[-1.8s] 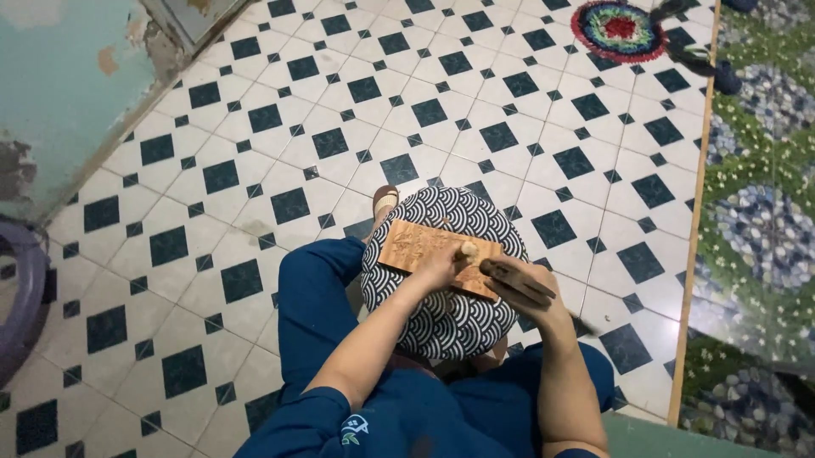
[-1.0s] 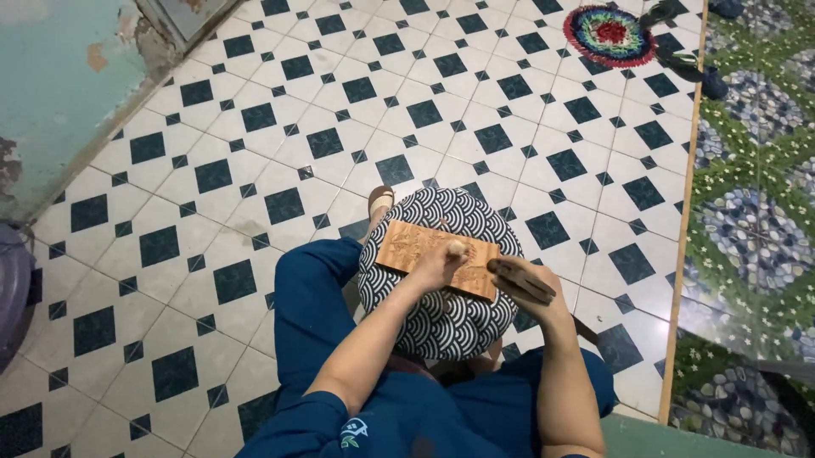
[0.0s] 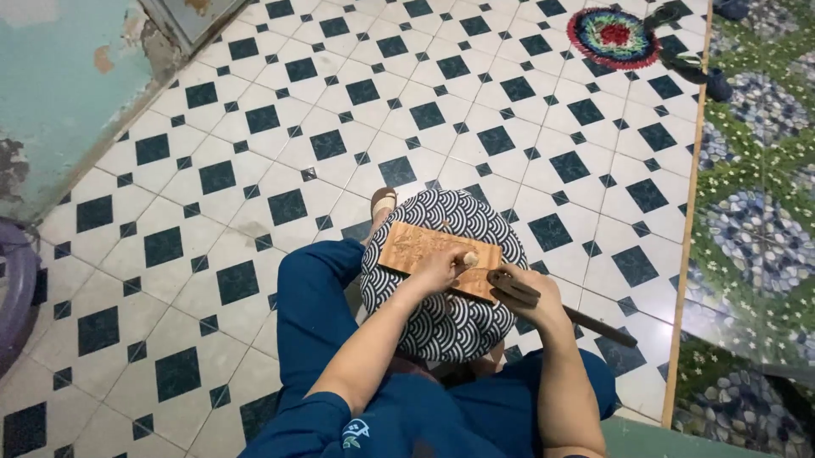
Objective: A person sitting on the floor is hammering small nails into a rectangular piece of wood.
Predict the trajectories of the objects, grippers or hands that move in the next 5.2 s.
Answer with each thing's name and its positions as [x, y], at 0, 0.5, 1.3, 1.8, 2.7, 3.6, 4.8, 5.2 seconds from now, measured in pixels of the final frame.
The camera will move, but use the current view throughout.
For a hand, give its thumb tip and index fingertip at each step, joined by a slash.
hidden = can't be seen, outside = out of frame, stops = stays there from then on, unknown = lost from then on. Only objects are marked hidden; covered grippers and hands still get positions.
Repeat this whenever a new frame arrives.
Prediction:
right hand: [498, 288]/[501, 275] [482, 282]/[489, 259] [493, 271]/[506, 248] [492, 280]/[504, 255] [497, 276]/[507, 255] [481, 282]/[494, 262] stops

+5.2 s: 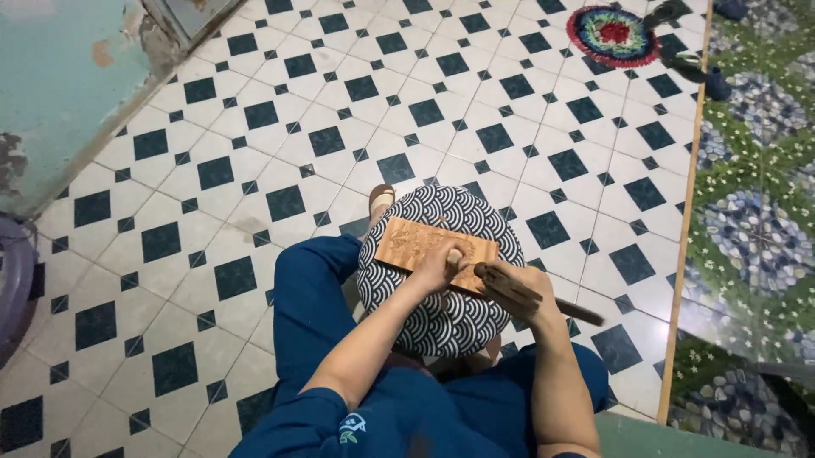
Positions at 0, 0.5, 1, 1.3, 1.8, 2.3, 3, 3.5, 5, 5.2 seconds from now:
claw hammer with dark handle: [514, 285] [513, 290] [524, 291] [529, 292] [524, 284] [511, 259] [523, 254] [518, 255] stops
wooden-handled chisel: [453, 257] [465, 271] [462, 273] [455, 267] [467, 265] [459, 254] stops
right hand: [483, 285]/[492, 261] [479, 293]/[482, 266] [491, 285]/[494, 263] [491, 286]/[500, 257] [484, 291]/[484, 261] [479, 264]/[479, 245] [481, 262]/[481, 242] [478, 262]/[479, 235] [479, 264]/[479, 243] [477, 263]/[477, 242]

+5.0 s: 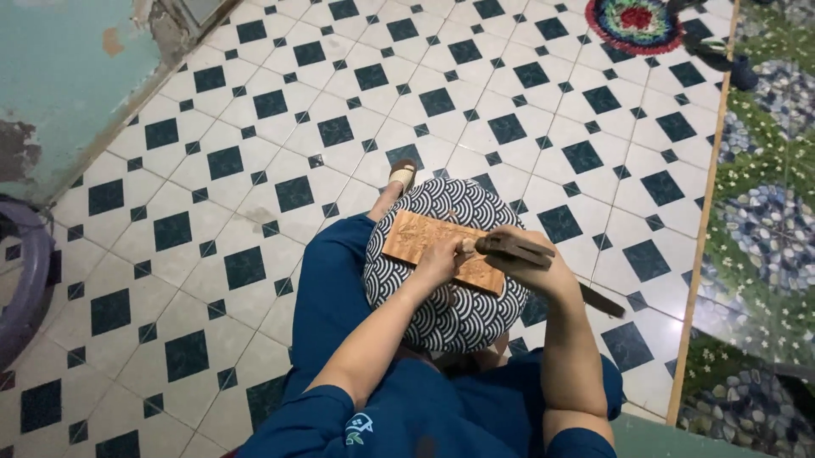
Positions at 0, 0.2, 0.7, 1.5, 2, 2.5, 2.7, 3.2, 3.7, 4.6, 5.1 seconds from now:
claw hammer with dark handle: [521, 251] [522, 253] [525, 253] [523, 255] [537, 257] [520, 253] [516, 257] [497, 252] [500, 250] [503, 244] [506, 244]
left hand: [473, 259]/[459, 254] [473, 257]/[460, 254] [473, 260]/[464, 256] [469, 260]/[460, 258] [470, 258]/[460, 256] [472, 259]/[461, 256] [473, 259]/[461, 255] [471, 258]/[464, 256] [383, 320]/[386, 312] [381, 349]/[389, 346] [372, 334]/[373, 335]
right hand: [486, 257]/[486, 236] [484, 257]/[485, 235] [486, 254]/[486, 231] [484, 259]/[480, 236] [499, 262]/[496, 237] [484, 260]/[478, 237] [483, 261]/[479, 238] [467, 253]/[465, 229] [466, 254]/[465, 229] [469, 252]/[468, 228] [466, 251]/[471, 226]

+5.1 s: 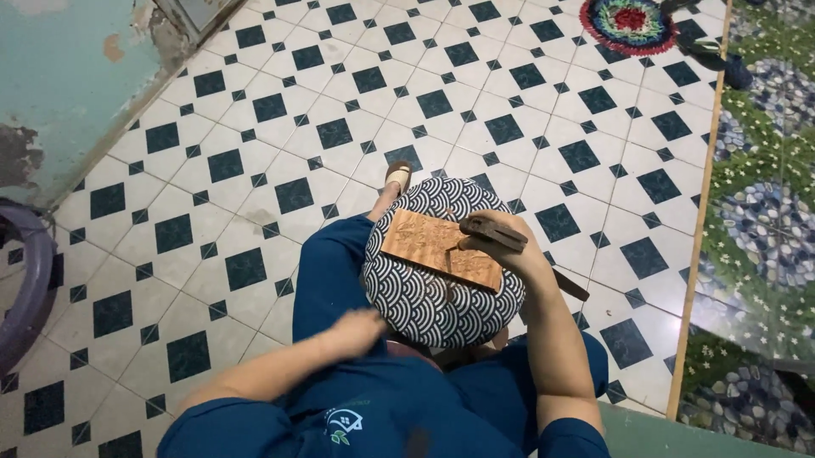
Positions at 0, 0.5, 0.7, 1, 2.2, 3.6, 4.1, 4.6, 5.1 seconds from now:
claw hammer with dark handle: [499, 234] [498, 234] [497, 232] [492, 236] [518, 241] [513, 249] [509, 240] [506, 250] [507, 248]
wooden-handled chisel: [457, 246] [458, 247] [458, 246] [457, 246] [472, 237] [468, 239] [459, 238] [461, 237] [460, 246]
left hand: [374, 330]/[375, 332] [341, 303]/[344, 295] [376, 293]/[374, 283] [479, 255]/[472, 241] [482, 248]/[470, 245] [477, 244]/[471, 236] [473, 252]/[460, 246] [468, 252]/[465, 224] [471, 257]/[464, 247]
right hand: [460, 242]/[465, 218] [462, 246]/[464, 221] [461, 244]/[463, 220] [451, 248]/[455, 221] [474, 241]/[475, 219] [479, 255]/[482, 240] [474, 246]/[468, 227] [479, 257]/[475, 243] [472, 258]/[471, 238]

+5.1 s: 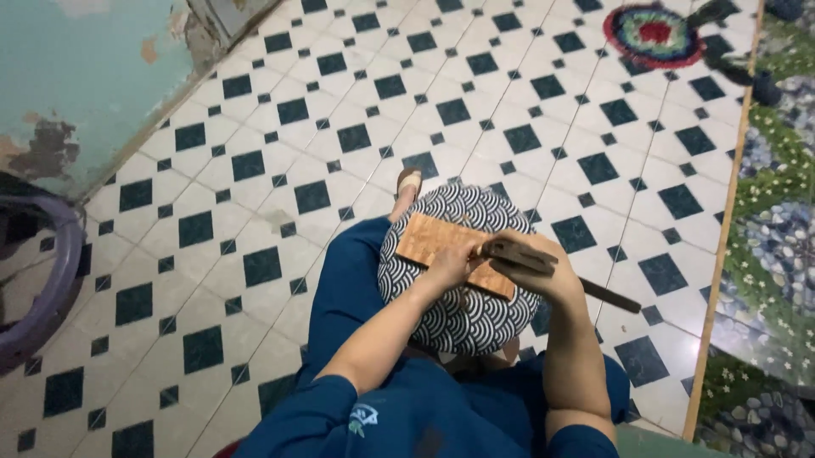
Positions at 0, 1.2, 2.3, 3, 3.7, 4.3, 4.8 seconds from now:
claw hammer with dark handle: [525, 256] [529, 262] [522, 257] [495, 277] [513, 309] [495, 282] [513, 283]
wooden-handled chisel: [475, 252] [480, 251] [483, 255] [471, 272] [480, 268] [487, 275] [490, 273]
left hand: [485, 263]/[479, 254] [486, 261]/[480, 250] [487, 266]/[481, 257] [481, 279]/[478, 266] [490, 275]/[486, 261] [495, 289]/[493, 276] [494, 279]/[490, 274]
right hand: [489, 263]/[489, 244] [492, 265]/[492, 239] [485, 255]/[489, 235] [470, 283]/[469, 254] [491, 304]/[507, 297] [477, 289]/[485, 252] [478, 275]/[489, 267]

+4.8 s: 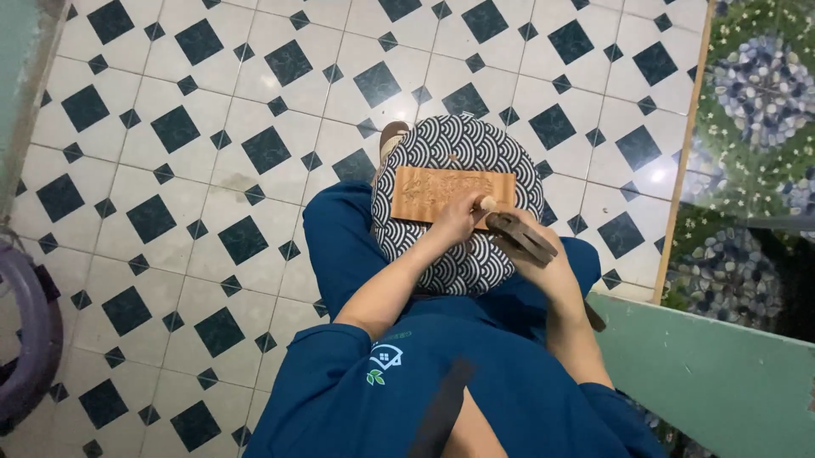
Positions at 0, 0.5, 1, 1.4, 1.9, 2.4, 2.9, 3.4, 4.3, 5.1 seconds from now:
claw hammer with dark handle: [525, 238] [538, 237] [520, 230] [531, 256] [523, 233] [524, 240] [515, 235] [503, 274] [519, 229] [524, 254]
wooden-handled chisel: [484, 204] [474, 202] [477, 207] [463, 202] [477, 207] [453, 180] [479, 204] [433, 174] [486, 200] [478, 211]
left hand: [489, 209]/[484, 204] [480, 204]/[476, 196] [481, 209]/[481, 204] [468, 203]/[472, 191] [470, 208]/[474, 200] [465, 190]/[464, 183] [479, 204]/[478, 202] [460, 172]/[458, 181] [487, 204]/[492, 193] [485, 216]/[491, 207]
right hand: [486, 236]/[495, 221] [506, 240]/[513, 205] [486, 230]/[493, 228] [506, 264]/[505, 238] [494, 235]/[497, 211] [500, 245]/[508, 240] [489, 232]/[492, 203] [488, 263]/[489, 252] [492, 225]/[504, 220] [505, 251]/[507, 235]

